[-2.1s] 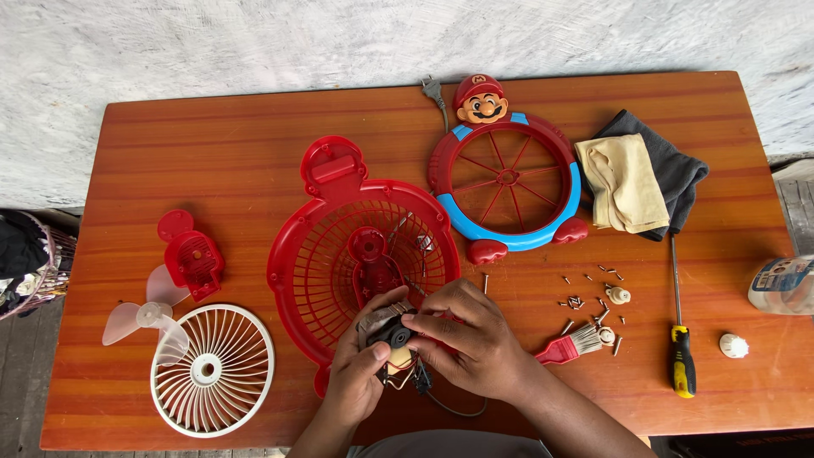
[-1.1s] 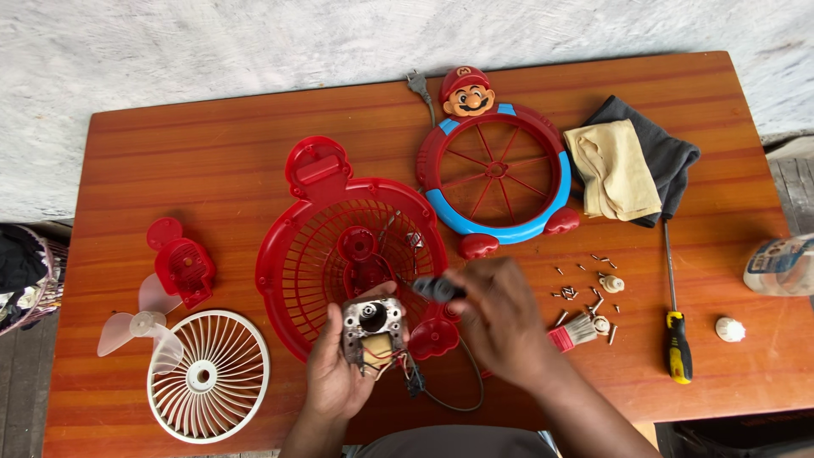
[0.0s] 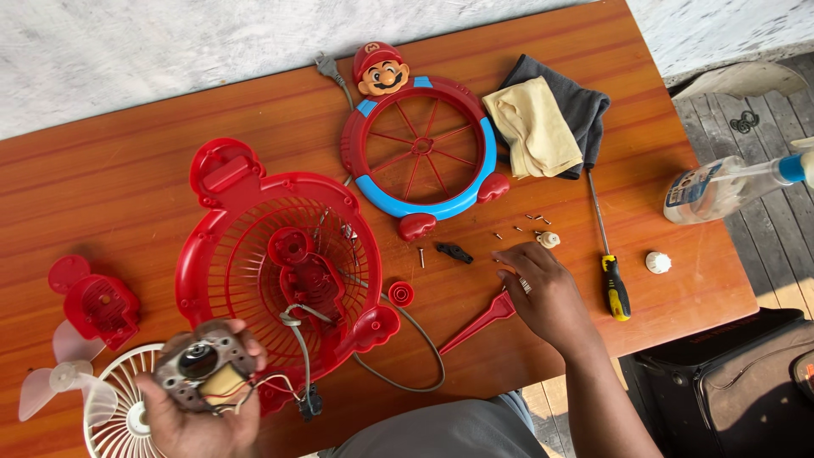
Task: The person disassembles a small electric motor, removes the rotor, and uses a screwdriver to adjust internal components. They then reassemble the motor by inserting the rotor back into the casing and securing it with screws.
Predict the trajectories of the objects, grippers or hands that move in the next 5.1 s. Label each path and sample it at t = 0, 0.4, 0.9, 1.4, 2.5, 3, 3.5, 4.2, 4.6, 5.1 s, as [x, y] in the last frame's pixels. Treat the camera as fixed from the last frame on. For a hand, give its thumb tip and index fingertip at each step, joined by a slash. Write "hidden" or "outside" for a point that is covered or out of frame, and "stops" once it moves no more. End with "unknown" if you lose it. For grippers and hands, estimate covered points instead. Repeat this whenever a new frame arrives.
small electric motor body (stator with coil): [206, 371] [103, 413] [197, 395] [227, 364] [206, 347] [208, 354] [204, 352] [211, 342] [206, 342] [220, 338]
silver rotor with shaft: [348, 230] [348, 230] [348, 230] [330, 244] [395, 235] [347, 273] [346, 275] [344, 276] [348, 288] [323, 300]
red rear fan grille housing: [280, 280] [280, 280] [245, 287] [249, 288] [226, 292] stops
left hand: [132, 383]/[195, 344] outside/[107, 388] [129, 413]/[181, 369] [240, 383]/[203, 365] [257, 351]/[188, 341] [261, 358]/[188, 350] [185, 369]/[176, 340] [147, 348]/[214, 313] [147, 348]/[207, 315] [178, 357]/[200, 323]
right hand: [501, 275]/[498, 253] [510, 262]/[505, 240] [344, 295]/[348, 263] [333, 253]/[333, 247] [399, 248]/[381, 223] [349, 282]/[336, 258] [351, 286]/[336, 259] [349, 286]/[335, 260] [348, 299]/[333, 270] [325, 322]/[312, 288]

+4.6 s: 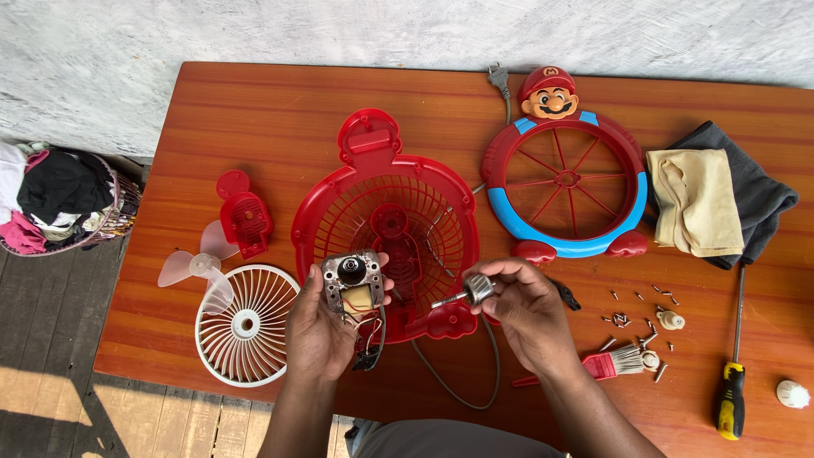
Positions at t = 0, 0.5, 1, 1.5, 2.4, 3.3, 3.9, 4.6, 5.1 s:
small electric motor body (stator with coil): [352, 282] [365, 285] [390, 286] [391, 292] [383, 302] [386, 306] [394, 311] [396, 315] [404, 316]
silver rotor with shaft: [477, 289] [454, 290] [432, 285] [433, 288] [427, 313] [428, 309] [429, 313] stops
left hand: [310, 266]/[360, 259] [331, 285]/[353, 264] [370, 305]/[373, 271] [400, 325]/[377, 284] [368, 333]/[360, 285] [377, 346]/[363, 298] [390, 351]/[372, 303] [381, 360]/[376, 313] [389, 361]/[385, 316]
right hand: [485, 301]/[481, 268] [458, 312]/[462, 277] [433, 305]/[439, 272] [436, 308]/[441, 276] [430, 338]/[441, 304] stops

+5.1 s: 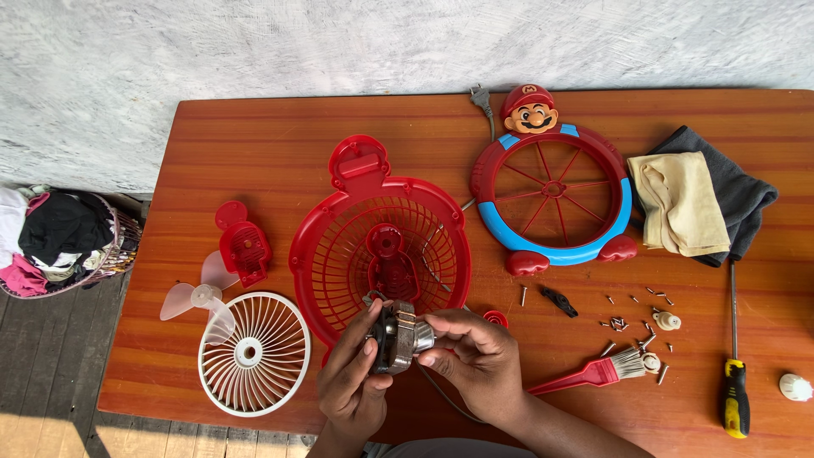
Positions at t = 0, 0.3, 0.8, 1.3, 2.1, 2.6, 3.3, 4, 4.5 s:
small electric motor body (stator with coil): [396, 337] [398, 337] [398, 340] [405, 340] [395, 328] [387, 337] [412, 387] [414, 401] [419, 391]
silver rotor with shaft: [422, 336] [425, 340] [426, 346] [428, 342] [406, 328] [396, 349] [410, 376] [411, 393] [418, 391]
left hand: [384, 383]/[377, 339] [390, 383]/[379, 345] [388, 386]/[382, 347] [394, 386]/[389, 341] [383, 351]/[362, 288] [377, 352]/[375, 298] [415, 413]/[391, 355] [415, 419]/[393, 376] [397, 389]/[397, 371]
right hand: [427, 358]/[429, 319] [428, 366]/[433, 329] [431, 369]/[435, 331] [428, 360]/[431, 325] [403, 352]/[420, 317] [400, 386]/[416, 321] [423, 410]/[423, 364] [434, 407]/[429, 365] [444, 395]/[436, 365]

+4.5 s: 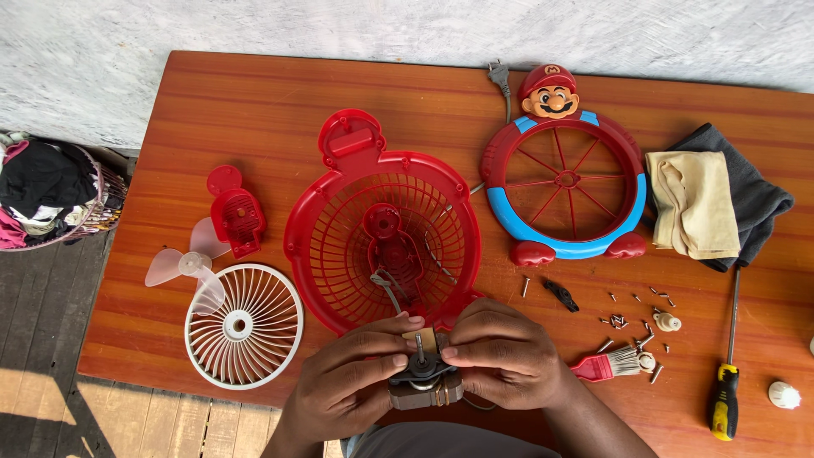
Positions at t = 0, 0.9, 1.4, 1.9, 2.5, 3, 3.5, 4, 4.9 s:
small electric motor body (stator with coil): [425, 379] [417, 371] [412, 367] [420, 365] [422, 356] [429, 379] [426, 379] [421, 379] [421, 374]
silver rotor with shaft: [424, 379] [418, 365] [412, 360] [418, 359] [421, 350] [428, 374] [424, 371] [420, 372] [420, 366]
left hand: [401, 375]/[405, 359] [384, 368]/[405, 336] [400, 369]/[394, 333] [406, 390]/[393, 352] [415, 385]/[396, 341] [424, 407]/[407, 364] [414, 336]/[421, 334] [425, 344]/[408, 340] [415, 337]/[426, 340]
right hand: [450, 385]/[445, 355] [442, 380]/[442, 353] [441, 382]/[436, 354] [443, 378]/[441, 345] [446, 372]/[444, 338] [456, 376]/[452, 356] [455, 381]/[447, 355] [453, 385]/[441, 356] [452, 380]/[445, 350]

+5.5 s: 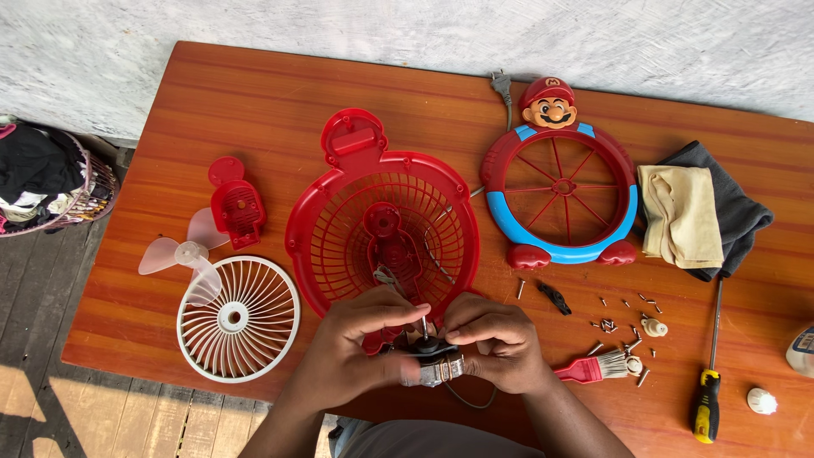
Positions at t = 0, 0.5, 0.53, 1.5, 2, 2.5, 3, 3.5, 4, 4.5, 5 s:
small electric motor body (stator with coil): [430, 363] [427, 367] [427, 367] [438, 337] [434, 347] [435, 355] [434, 357] [439, 378] [442, 384] [446, 365] [443, 317]
silver rotor with shaft: [430, 360] [431, 392] [431, 392] [437, 365] [437, 372] [439, 383] [438, 385] [441, 405] [442, 413] [447, 391] [446, 342]
left hand: [419, 379]/[429, 311] [411, 412]/[426, 329] [411, 413]/[426, 330] [432, 407]/[411, 304] [438, 396]/[416, 316] [416, 377]/[409, 340] [414, 376]/[411, 340] [415, 399]/[407, 362] [423, 399]/[410, 366] [422, 382]/[418, 348] [427, 339]/[421, 311]
right hand: [458, 374]/[453, 342] [458, 379]/[451, 346] [458, 379]/[450, 346] [461, 357]/[464, 325] [460, 361]/[456, 326] [461, 368]/[454, 332] [457, 372]/[451, 335] [466, 386]/[461, 357] [470, 397]/[465, 363] [476, 380]/[471, 350] [461, 331]/[458, 296]

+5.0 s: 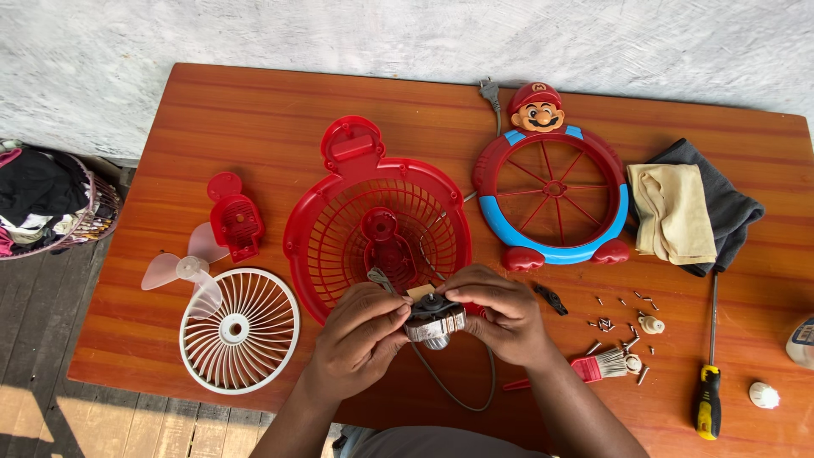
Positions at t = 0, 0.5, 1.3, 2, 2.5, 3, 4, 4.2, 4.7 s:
small electric motor body (stator with coil): [432, 317] [445, 351] [433, 318] [440, 306] [441, 331] [439, 330] [440, 352] [437, 360] [438, 361]
silver rotor with shaft: [436, 341] [446, 374] [435, 349] [447, 330] [446, 356] [440, 354] [441, 372] [437, 360] [438, 357]
left hand: [418, 339]/[411, 312] [425, 366]/[420, 344] [412, 332]/[414, 297] [421, 319]/[419, 290] [419, 348]/[417, 306] [439, 369]/[416, 307] [438, 395]/[417, 332] [440, 387]/[414, 351] [439, 390]/[414, 351]
right hand: [451, 329]/[446, 295] [469, 358]/[462, 332] [455, 358]/[457, 298] [447, 356]/[461, 285] [449, 369]/[463, 300] [446, 371]/[461, 303] [463, 374]/[457, 325] [459, 377]/[454, 330] [462, 378]/[455, 337]

